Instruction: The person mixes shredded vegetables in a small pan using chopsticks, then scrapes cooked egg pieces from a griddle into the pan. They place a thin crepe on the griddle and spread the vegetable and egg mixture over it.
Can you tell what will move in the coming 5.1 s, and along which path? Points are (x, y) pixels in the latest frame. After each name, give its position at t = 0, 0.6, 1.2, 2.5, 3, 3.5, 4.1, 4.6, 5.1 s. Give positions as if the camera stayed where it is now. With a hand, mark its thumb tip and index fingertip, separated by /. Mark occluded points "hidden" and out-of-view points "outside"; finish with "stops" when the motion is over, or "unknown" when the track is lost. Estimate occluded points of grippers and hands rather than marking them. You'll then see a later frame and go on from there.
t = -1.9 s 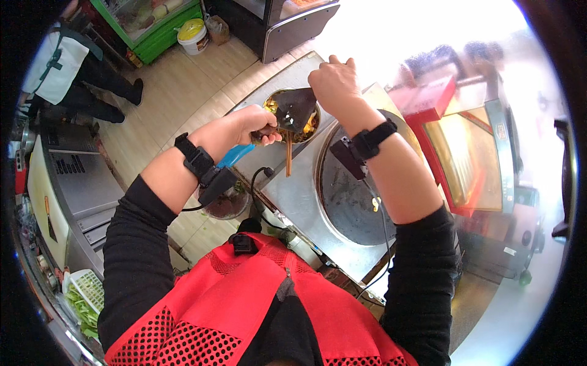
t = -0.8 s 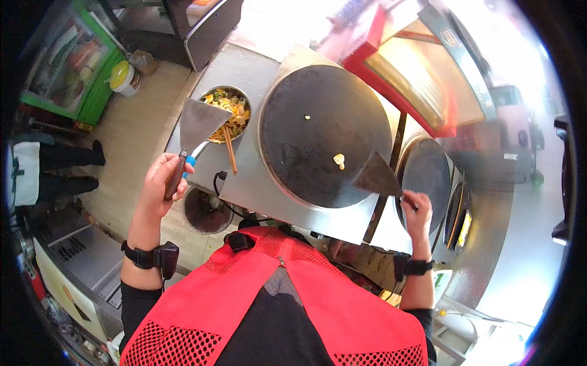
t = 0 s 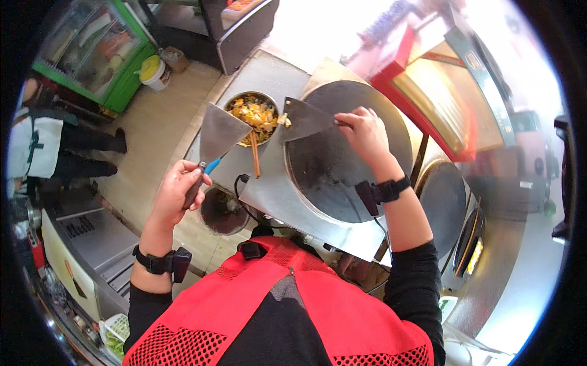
metal spatula with light wooden handle: (215, 142) (229, 132) (341, 158) (391, 243) stops
metal spatula with dark wooden handle: (312, 120) (371, 144) (372, 207) (405, 245) stops
left hand: (197, 170)/(198, 169) (211, 157)/(211, 157) (298, 188)/(306, 177) (369, 286)/(381, 287) (383, 365)/outside outside outside outside outside
right hand: (344, 128)/(340, 120) (399, 174)/(400, 160) (380, 237)/(386, 228) (371, 355)/(364, 359) outside outside outside outside outside

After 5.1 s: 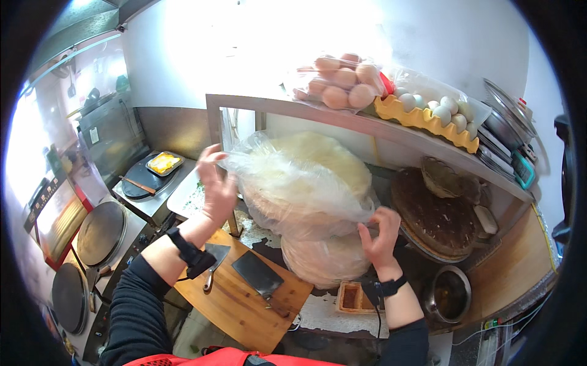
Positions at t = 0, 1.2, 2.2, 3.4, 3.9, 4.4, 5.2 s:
clear plastic bag of crepes: (301, 185) (298, 202) (302, 190) (294, 198) (285, 196) (284, 183) (115, 284)
thin round crepe: hidden hidden hidden (286, 176) (280, 177) (280, 239) (92, 303)
left hand: (230, 175)/(225, 157) (277, 221)/(281, 206) (238, 198)/(232, 177) (261, 196)/(260, 166) (259, 178)/(244, 155) (246, 216)/(241, 184) (99, 294)/(90, 274)
right hand: (360, 223)/(367, 221) (316, 214)/(317, 205) (383, 184)/(384, 187) (324, 184)/(321, 180) (327, 173)/(324, 168) (322, 290)/(315, 287) (136, 323)/(130, 320)

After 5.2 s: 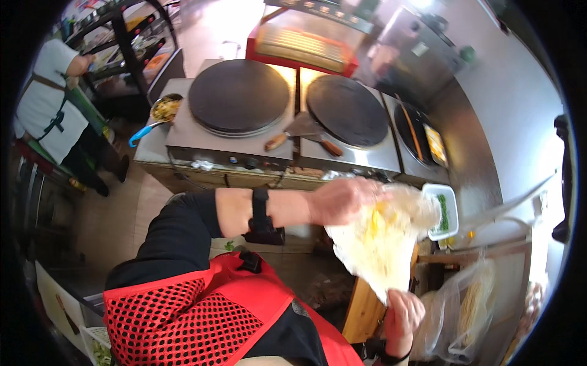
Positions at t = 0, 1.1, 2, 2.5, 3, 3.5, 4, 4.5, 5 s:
small steel pan with blue handle: (168, 109) (168, 109) (169, 112) (204, 75) (239, 72) (243, 68) (240, 73) (237, 75) (235, 77)
pair of wooden chopsticks: hidden (173, 116) (173, 116) (219, 98) (256, 84) (264, 82) (267, 81) (272, 86) (279, 88)
thin round crepe: (381, 236) (234, 89) (240, 106) (230, 80) stops
shredded vegetable and egg mixture: (166, 110) (166, 110) (166, 110) (201, 71) (233, 66) (239, 62) (236, 65) (233, 66) (231, 67)
left hand: (362, 206)/(392, 196) (196, 77)/(213, 84) (157, 134)/(161, 133) (189, 103)/(194, 98) (219, 96)/(227, 92) (222, 94)/(229, 89) (220, 94)/(229, 92) (217, 97)/(227, 92) (216, 97)/(225, 92)
right hand: (391, 298)/(394, 293) (233, 114)/(220, 95) (265, 119)/(262, 113) (217, 97)/(212, 86) (248, 69)/(249, 69) (255, 70)/(253, 69) (259, 68)/(257, 69) (262, 70)/(258, 68) (265, 71)/(262, 71)

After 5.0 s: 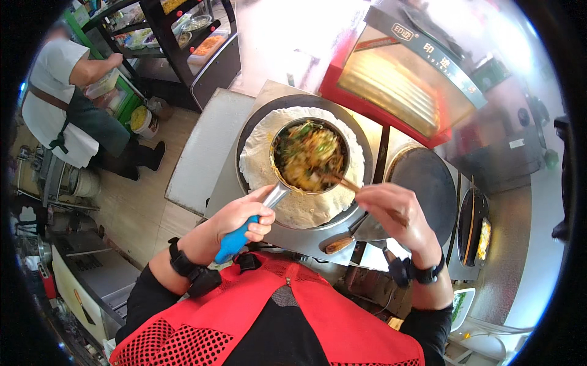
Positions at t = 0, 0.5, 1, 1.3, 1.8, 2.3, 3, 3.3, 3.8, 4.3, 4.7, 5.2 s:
small steel pan with blue handle: (310, 156) (311, 157) (313, 156) (324, 148) (325, 151) (318, 157) (313, 156) (318, 162) (325, 155) (329, 152) (322, 160) (313, 156)
pair of wooden chopsticks: (367, 197) (363, 201) (353, 200) (346, 182) (347, 178) (354, 127) (374, 181) (368, 172) (357, 161) (361, 164) (350, 113) (371, 187)
shredded vegetable and egg mixture: (309, 156) (310, 158) (309, 157) (322, 149) (321, 153) (318, 160) (311, 154) (317, 162) (323, 156) (325, 153) (321, 162) (307, 157)
left hand: (278, 207)/(292, 182) (274, 209)/(289, 187) (275, 208)/(290, 184) (279, 208)/(291, 183) (280, 212)/(293, 187) (279, 211)/(289, 184) (293, 208)/(299, 190) (292, 215)/(301, 190) (287, 216)/(300, 191) (290, 207)/(303, 182) (288, 209)/(295, 186) (291, 208)/(300, 186)
right hand: (361, 196)/(356, 190) (359, 196)/(353, 190) (353, 193)/(348, 189) (348, 191)/(343, 187) (348, 186)/(344, 181) (362, 117)/(360, 123) (382, 174)/(373, 176) (367, 166)/(362, 170) (359, 161)/(355, 168) (359, 164)/(355, 164) (340, 97)/(341, 104) (385, 177)/(376, 181)

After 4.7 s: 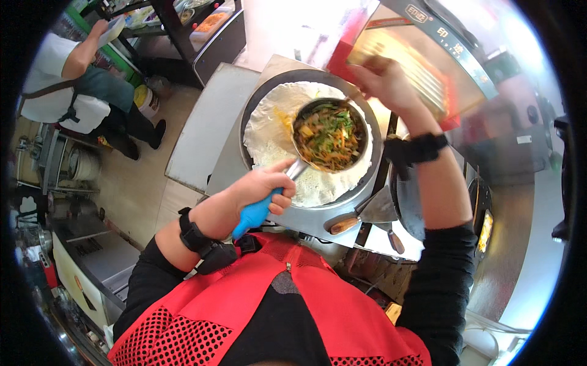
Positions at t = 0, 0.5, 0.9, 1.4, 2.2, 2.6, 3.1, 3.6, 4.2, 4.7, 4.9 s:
small steel pan with blue handle: (330, 135) (320, 131) (325, 137) (335, 132) (325, 128) (336, 122) (338, 121) (336, 119) (328, 129) (329, 125) (324, 129)
pair of wooden chopsticks: (358, 90) (377, 166) (370, 150) (365, 141) (369, 156) (360, 148) (373, 140) (372, 140) (385, 176) (379, 175) (387, 170)
shredded vegetable and egg mixture: (328, 137) (313, 133) (321, 138) (330, 134) (324, 128) (330, 123) (336, 122) (330, 122) (325, 130) stops
left hand: (294, 186)/(301, 162) (298, 184)/(306, 162) (295, 189)/(305, 164) (296, 190)/(304, 163) (288, 183)/(303, 157) (295, 183)/(308, 158) (297, 181)/(312, 156) (296, 179)/(312, 154) (290, 184)/(308, 161) (291, 183)/(306, 158) (290, 182)/(303, 155)
right hand: (350, 71)/(350, 78) (393, 157)/(384, 160) (372, 143)/(367, 149) (371, 137)/(366, 141) (370, 168)/(366, 162) (362, 166)/(357, 160) (369, 154)/(365, 150) (368, 151)/(364, 149) (379, 164)/(372, 160) (375, 163)/(371, 161) (375, 156)/(369, 152)

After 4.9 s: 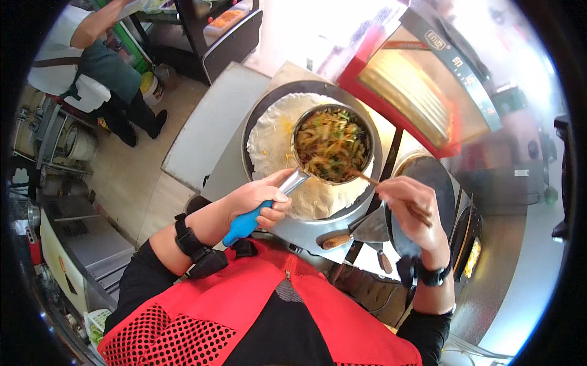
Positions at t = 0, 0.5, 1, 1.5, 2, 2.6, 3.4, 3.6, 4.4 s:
small steel pan with blue handle: (332, 145) (335, 137) (340, 117) (329, 110) (336, 117) (338, 86) (318, 97) (306, 85) (315, 104)
pair of wooden chopsticks: (390, 195) (385, 194) (371, 175) (400, 116) (309, 179) (337, 211) (373, 167) (375, 182) (378, 173)
shredded vegetable and egg mixture: (331, 145) (335, 140) (335, 115) (332, 113) (333, 126) (325, 158) (325, 158) (326, 153) (328, 158)
left hand: (291, 194)/(307, 167) (288, 195)/(306, 168) (308, 189)/(307, 150) (303, 185)/(296, 144) (268, 170)/(284, 135) (273, 153)/(283, 115) (283, 180)/(275, 134) (281, 172)/(270, 127) (284, 186)/(278, 141)
right hand: (380, 179)/(374, 175) (382, 180)/(376, 177) (395, 175)/(385, 176) (409, 103)/(402, 107) (317, 173)/(317, 165) (337, 223)/(336, 212) (391, 165)/(386, 168) (392, 178)/(385, 182) (399, 163)/(395, 166)

